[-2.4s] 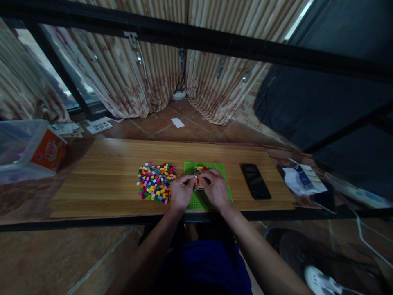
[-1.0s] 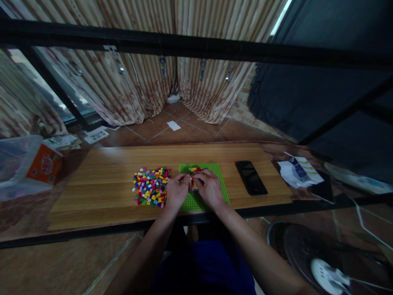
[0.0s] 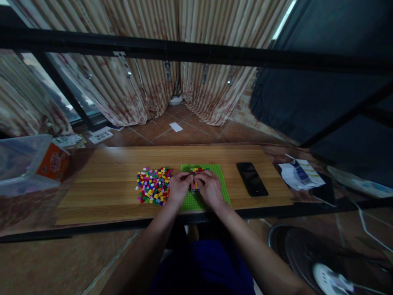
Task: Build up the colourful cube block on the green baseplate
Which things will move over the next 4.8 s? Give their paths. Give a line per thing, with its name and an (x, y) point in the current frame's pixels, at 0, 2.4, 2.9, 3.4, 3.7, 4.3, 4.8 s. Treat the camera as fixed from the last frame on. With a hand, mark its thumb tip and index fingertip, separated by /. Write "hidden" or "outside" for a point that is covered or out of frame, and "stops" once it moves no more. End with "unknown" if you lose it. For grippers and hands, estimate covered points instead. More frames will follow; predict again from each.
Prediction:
left hand: (192, 175)/(192, 175) (191, 174)/(190, 171) (191, 174)/(190, 171) (184, 172)/(182, 168) (150, 193)/(138, 179) (164, 201)/(145, 180) (163, 196)/(148, 177)

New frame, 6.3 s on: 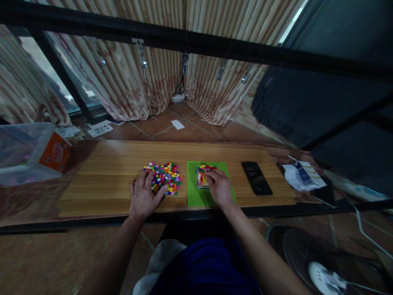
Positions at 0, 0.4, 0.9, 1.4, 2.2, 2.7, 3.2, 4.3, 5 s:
small pink brick: hidden hidden hidden hidden hidden hidden (177, 180) (181, 180) (213, 177)
right hand: (206, 175)/(202, 176) (209, 173)/(206, 171) (205, 170)/(209, 163) (205, 171)/(207, 164) (181, 188)/(177, 184) (170, 183)/(167, 184) (179, 182)/(173, 182) (182, 184)/(177, 183) (213, 177)/(211, 176)

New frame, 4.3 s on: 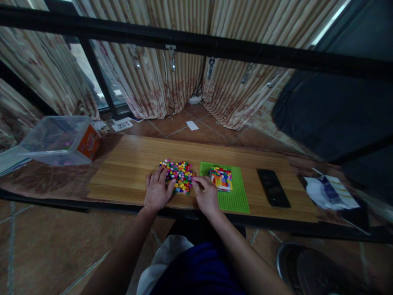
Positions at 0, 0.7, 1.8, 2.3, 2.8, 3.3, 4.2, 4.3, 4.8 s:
small pink brick: (194, 179) (226, 180) (223, 176) (223, 176) hidden hidden hidden hidden hidden
left hand: (174, 181)/(168, 169) (174, 180)/(169, 169) (174, 180)/(168, 169) (174, 181)/(169, 169) (173, 180)/(169, 169) (171, 179)/(168, 169) (164, 178)/(163, 169) stops
right hand: (195, 182)/(191, 181) (227, 179)/(225, 178) (223, 178)/(223, 175) (222, 178)/(223, 175) (229, 178)/(231, 174) (241, 194)/(237, 191) (197, 194)/(192, 192) (205, 193)/(200, 189) (228, 180)/(225, 177)

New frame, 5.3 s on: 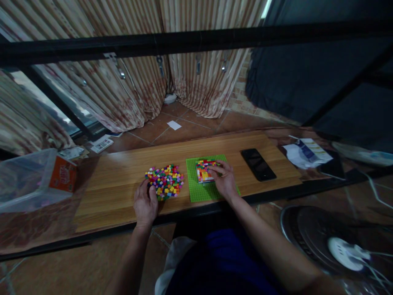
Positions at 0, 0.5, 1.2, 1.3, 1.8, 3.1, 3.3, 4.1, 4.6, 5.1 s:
right hand: (210, 170)/(207, 168) (208, 169)/(209, 165) (207, 167)/(208, 164) (207, 169)/(209, 162) (196, 175)/(206, 156) (210, 171)/(207, 172) (214, 167)/(211, 168) (211, 167)/(212, 165) stops

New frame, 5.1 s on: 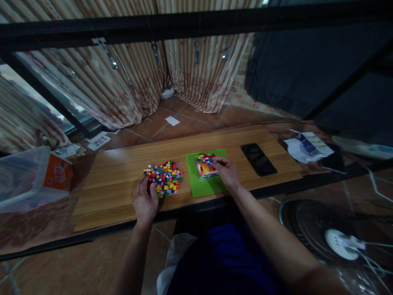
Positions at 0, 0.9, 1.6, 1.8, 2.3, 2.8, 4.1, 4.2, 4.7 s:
small toy brick: hidden hidden hidden hidden hidden (178, 188) (212, 161) stops
right hand: (212, 162)/(211, 161) (210, 162)/(211, 160) (176, 193)/(174, 195) (175, 192)/(174, 195) (179, 191)/(177, 194) (181, 189)/(176, 189) (213, 162)/(211, 162) (213, 162)/(211, 162) (211, 163)/(212, 159)

